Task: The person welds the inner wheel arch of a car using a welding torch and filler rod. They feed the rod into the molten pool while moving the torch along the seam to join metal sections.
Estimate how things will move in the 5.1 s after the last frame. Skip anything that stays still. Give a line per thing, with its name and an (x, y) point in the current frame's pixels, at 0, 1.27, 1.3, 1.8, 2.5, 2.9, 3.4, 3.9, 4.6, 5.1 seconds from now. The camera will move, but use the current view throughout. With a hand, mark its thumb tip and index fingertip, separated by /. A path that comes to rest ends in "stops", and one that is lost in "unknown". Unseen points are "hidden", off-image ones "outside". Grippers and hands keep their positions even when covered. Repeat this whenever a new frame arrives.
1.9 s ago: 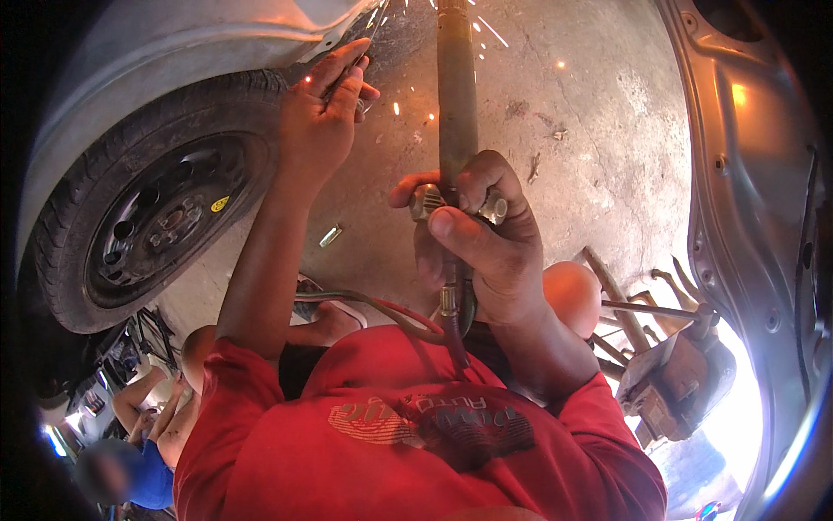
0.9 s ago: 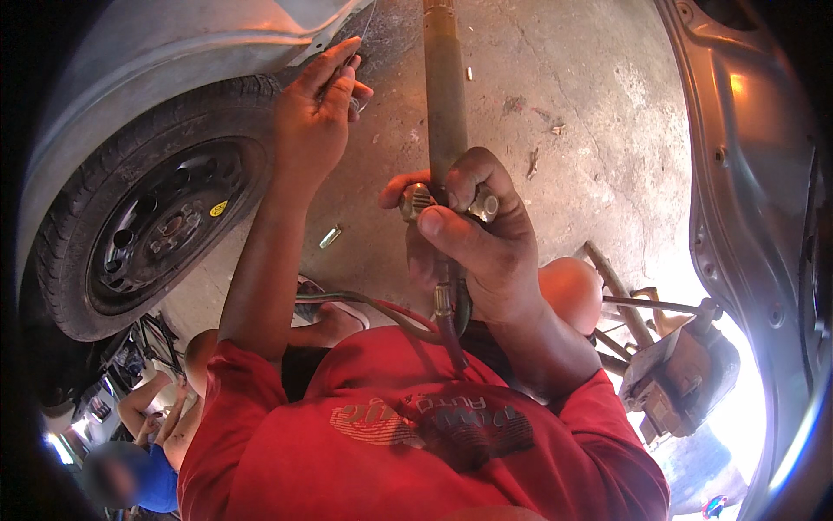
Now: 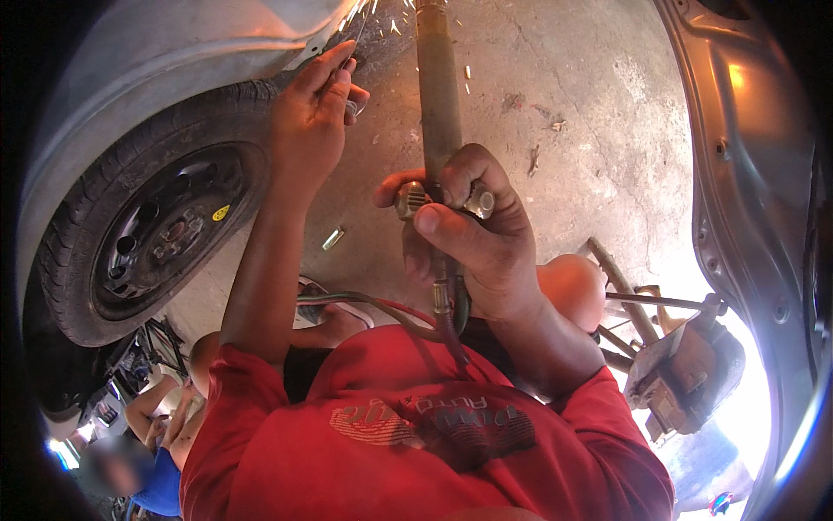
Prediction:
brass gas welding torch with hoses: (441, 143) (443, 148) (444, 146) (444, 141) (442, 141) (443, 142) (444, 139) (443, 138) (445, 135) (461, 129)
right hand: (425, 207)/(456, 199) (421, 218)/(454, 207) (422, 217)/(454, 205) (422, 210)/(455, 199) (421, 209)/(454, 202) (423, 212)/(456, 204) (422, 209)/(458, 199) (423, 209)/(455, 199) (423, 204)/(456, 196) (445, 195)/(466, 186)

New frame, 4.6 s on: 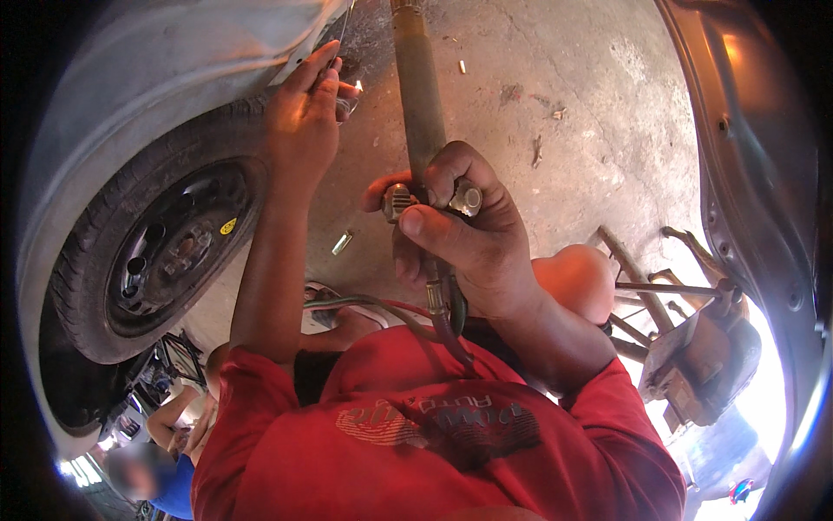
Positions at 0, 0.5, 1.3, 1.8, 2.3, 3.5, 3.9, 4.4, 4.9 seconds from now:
brass gas welding torch with hoses: (424, 138) (441, 130) (446, 133) stops
right hand: (408, 210)/(441, 199) (429, 199)/(452, 188) stops

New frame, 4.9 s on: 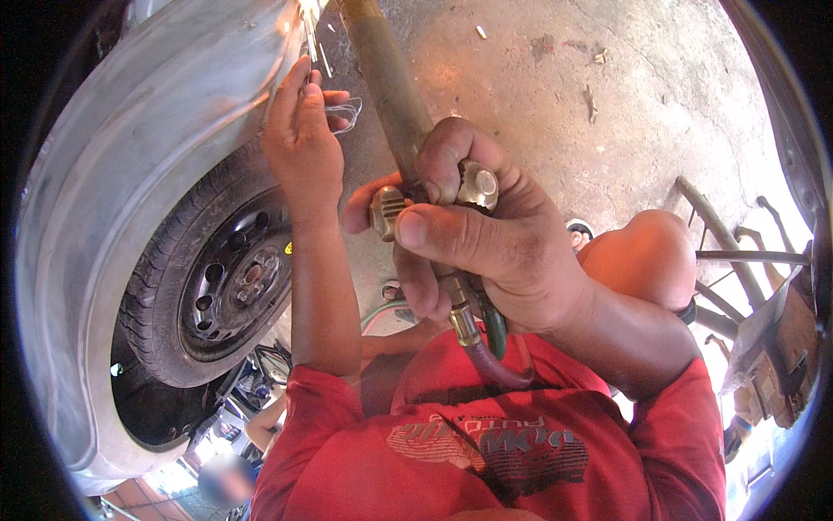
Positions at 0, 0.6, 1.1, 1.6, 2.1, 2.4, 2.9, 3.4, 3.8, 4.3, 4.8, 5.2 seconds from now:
brass gas welding torch with hoses: (410, 129) (411, 130) (410, 127) (408, 129) (446, 137) (587, 144) (415, 103) (456, 117) (442, 123) stops
thin metal filler rod: (310, 64) (311, 61) (312, 59) (314, 59) (323, 59) (329, 89) (313, 65) (311, 67) (313, 64) stops
left hand: (311, 86)/(309, 60) (312, 83)/(311, 58) (313, 80)/(311, 55) (317, 80)/(311, 55) (326, 90)/(323, 63) (329, 125)/(325, 95) (316, 92)/(311, 63) (317, 91)/(312, 65) (317, 85)/(315, 59) (315, 85)/(321, 65) stops

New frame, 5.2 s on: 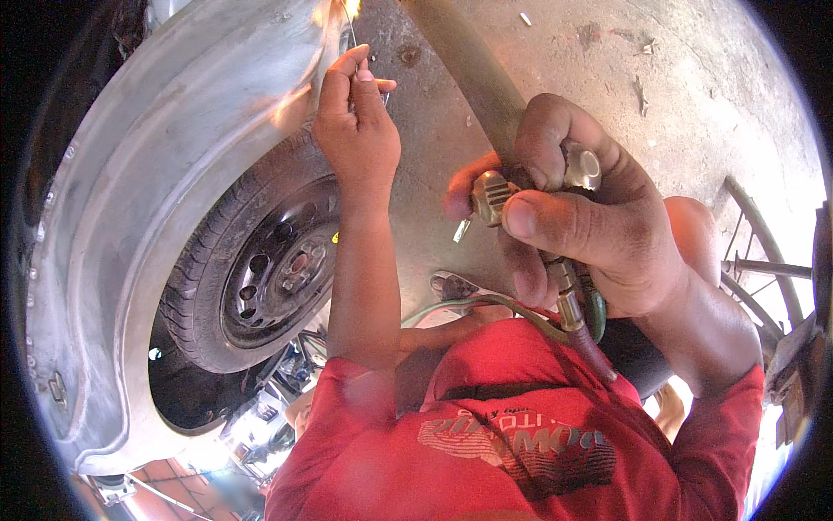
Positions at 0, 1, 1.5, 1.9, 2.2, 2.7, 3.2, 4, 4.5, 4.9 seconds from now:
brass gas welding torch with hoses: (504, 121) (510, 120) (520, 105) (468, 121) (461, 140) (452, 146) (442, 150) stops
thin metal filler rod: (357, 49) (358, 48) (374, 74) (403, 75) (387, 69) (381, 55) stops
left hand: (362, 72)/(368, 54) (366, 71)/(370, 54) (373, 87)/(384, 93) (402, 91)/(412, 99) (390, 77)/(393, 82) (389, 63)/(391, 69) stops
right hand: (512, 214)/(543, 171) (511, 206)/(542, 173) (525, 191)/(556, 174) (479, 202)/(511, 186) (485, 233)/(516, 204) (471, 226)/(502, 197) (463, 226)/(492, 195) (459, 220)/(490, 196) (460, 216)/(488, 189) (463, 219)/(493, 190)

